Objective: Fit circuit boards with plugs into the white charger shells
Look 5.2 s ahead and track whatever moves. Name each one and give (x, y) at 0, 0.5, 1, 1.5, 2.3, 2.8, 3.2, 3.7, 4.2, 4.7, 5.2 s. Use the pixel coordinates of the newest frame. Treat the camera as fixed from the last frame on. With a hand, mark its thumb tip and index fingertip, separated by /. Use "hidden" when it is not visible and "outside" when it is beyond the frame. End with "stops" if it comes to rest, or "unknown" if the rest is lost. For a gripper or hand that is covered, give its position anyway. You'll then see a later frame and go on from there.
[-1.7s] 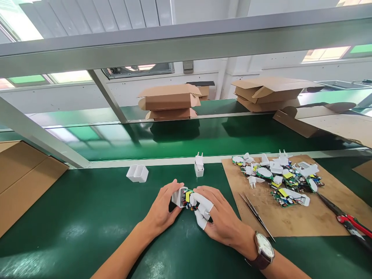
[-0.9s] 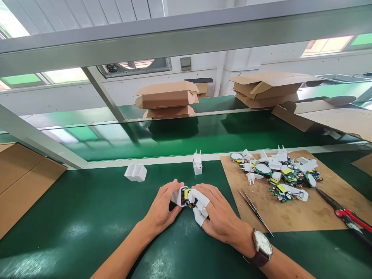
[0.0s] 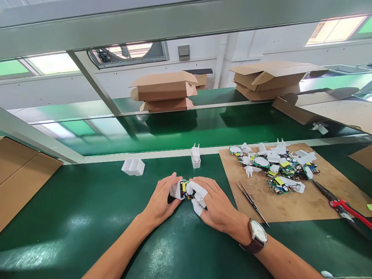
white charger shell: (177, 190) (186, 186) (181, 184) (183, 190) (186, 189) (183, 192) (188, 191) (188, 190) (187, 185) (188, 187) (188, 190)
circuit board with white plug: (187, 189) (182, 180) (180, 177) (183, 183) (175, 190) (181, 180) (186, 175) (185, 175) (188, 179) (184, 181) (182, 176)
left hand: (153, 191)/(150, 171) (154, 191)/(152, 168) (155, 189)/(148, 165) (157, 195)/(145, 167) (153, 190)/(145, 169) (159, 195)/(144, 168) (161, 198)/(150, 176) (162, 198)/(153, 176) (166, 202)/(144, 168) (166, 201)/(143, 166) (160, 196)/(151, 174)
right hand: (175, 194)/(161, 180) (171, 191)/(162, 181) (166, 189)/(154, 183) (167, 191)/(158, 189) (166, 193)/(159, 186) (164, 190)/(157, 181) (163, 188)/(157, 183) (163, 189)/(156, 184) (170, 188)/(160, 185) (167, 188)/(161, 185) (164, 186)/(160, 185)

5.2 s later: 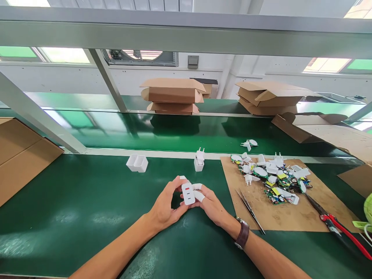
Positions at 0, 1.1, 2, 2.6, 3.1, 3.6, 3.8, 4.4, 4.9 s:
white charger shell: (188, 194) (182, 180) (193, 196) (179, 184) (182, 177) (192, 162) (191, 162) (193, 168) (193, 168)
circuit board with white plug: (184, 180) (185, 178) (191, 182) (188, 170) (182, 172) (194, 155) (194, 154) (195, 159) (195, 159)
circuit board with white plug: (249, 144) (249, 144) (249, 144) (249, 144) (249, 144) (249, 144) (202, 139) (210, 183) (199, 199)
left hand: (160, 197)/(155, 175) (155, 174)/(150, 154) (158, 194)/(156, 176) (150, 184)/(146, 169) (156, 173)/(153, 158) (164, 166)/(161, 151) (166, 166)/(163, 152) (160, 157)/(160, 150) (117, 159)/(114, 155)
right hand: (166, 188)/(160, 187) (165, 181)/(167, 171) (170, 185)/(165, 178) (177, 183)/(171, 172) (173, 180)/(169, 168) (187, 144)/(186, 135) (174, 136)/(175, 133) (186, 170)/(182, 169) (175, 190)/(175, 189)

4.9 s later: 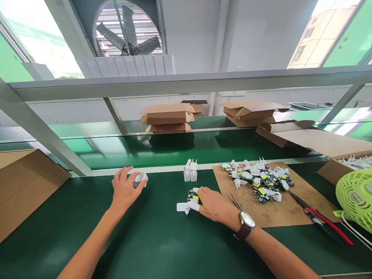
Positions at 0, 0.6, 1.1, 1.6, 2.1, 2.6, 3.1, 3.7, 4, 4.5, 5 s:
white charger shell: (141, 180) (176, 194) (175, 198) (176, 204) (175, 201) (175, 203) (175, 203) (176, 203) (177, 202) (181, 201) (183, 196)
circuit board with white plug: (191, 201) (192, 200) (188, 191) (188, 182) (184, 189) (184, 190) (183, 190) (184, 191) (183, 189) (182, 190) (172, 190)
left hand: (118, 174)/(115, 172) (153, 193)/(152, 192) (150, 201)/(148, 178) (155, 208)/(155, 191) (154, 200)/(157, 184) (152, 200)/(159, 185) (153, 202)/(158, 186) (153, 200)/(158, 186) (155, 201)/(158, 186) (159, 204)/(161, 187) (160, 200)/(160, 183)
right hand: (172, 199)/(172, 199) (171, 204)/(163, 189) (173, 199)/(166, 185) (176, 195)/(173, 180) (173, 204)/(164, 188) (173, 205)/(162, 192) (174, 205)/(163, 191) (175, 206)/(163, 191) (172, 203)/(163, 188) (169, 205)/(162, 189) (167, 202)/(157, 194)

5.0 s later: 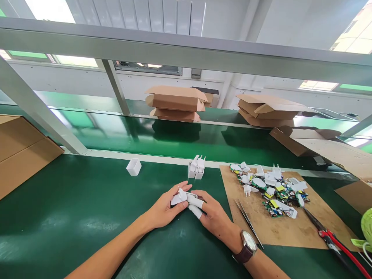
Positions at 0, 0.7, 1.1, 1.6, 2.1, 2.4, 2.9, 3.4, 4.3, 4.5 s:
white charger shell: (186, 198) (191, 201) (190, 201) (189, 201) (193, 203) (193, 204) (182, 197) (187, 178) stops
circuit board with white plug: (181, 196) (181, 201) (181, 198) (180, 198) (192, 187) (191, 187) (189, 191) (191, 167) (188, 165) (188, 165)
white charger shell: (134, 167) (134, 167) (134, 167) (134, 167) (134, 167) (134, 167) (134, 167) (134, 167) (172, 187) (161, 196)
left hand: (160, 199)/(162, 180) (158, 202)/(157, 186) (154, 197)/(151, 199) (154, 196)/(152, 199) (159, 204)/(159, 184) (159, 204)/(160, 185) (153, 192)/(152, 173) (150, 171)/(147, 154) (142, 177)/(149, 166) (141, 186)/(140, 168)
right hand: (168, 202)/(159, 193) (169, 204)/(162, 199) (166, 204)/(161, 195) (165, 203)/(161, 193) (169, 195)/(160, 192) (168, 196)/(160, 192) (165, 198)/(161, 190) (164, 203)/(158, 196) (166, 204)/(159, 195) (184, 180)/(179, 172)

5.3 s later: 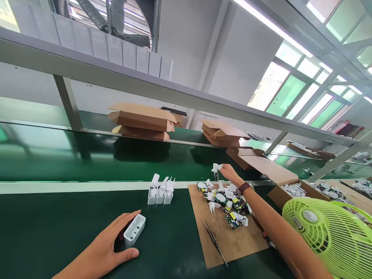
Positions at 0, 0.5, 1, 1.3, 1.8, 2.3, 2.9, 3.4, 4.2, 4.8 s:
white charger shell: (134, 230) (141, 223) (146, 222) (144, 224) (141, 229) (140, 237) (144, 236) (144, 237) (145, 239) (154, 242)
circuit board with white plug: (205, 198) (170, 228) (166, 238) (165, 234) (168, 227) (176, 224) (166, 231) (164, 232) (165, 231) (165, 242)
left hand: (109, 239)/(112, 208) (109, 233)/(115, 206) (112, 240)/(119, 205) (111, 242)/(117, 208) (109, 240)/(112, 205) (111, 246)/(111, 208) (109, 241)/(122, 214) (110, 243)/(123, 217) (114, 243)/(124, 217) (119, 253)/(127, 223)

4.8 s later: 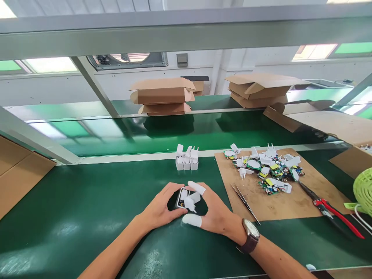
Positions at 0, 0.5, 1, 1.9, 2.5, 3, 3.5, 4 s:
white charger shell: (183, 198) (181, 186) (186, 193) (183, 195) (185, 194) (186, 194) (183, 195) (167, 170)
circuit board with white plug: (189, 200) (175, 182) (179, 193) (174, 191) (183, 180) (183, 181) (184, 181) (167, 159)
left hand: (156, 202)/(158, 183) (151, 190)/(152, 170) (153, 194)/(144, 167) (149, 190)/(149, 183) (153, 198)/(148, 178) (153, 199)/(149, 178) (155, 198)/(149, 176) (142, 170)/(133, 154)
right hand: (162, 207)/(163, 180) (160, 196)/(151, 188) (166, 195)/(158, 196) (159, 196)/(155, 190) (162, 184)/(154, 184) (161, 187)/(154, 186) (159, 186)/(154, 185) (164, 181)/(161, 175)

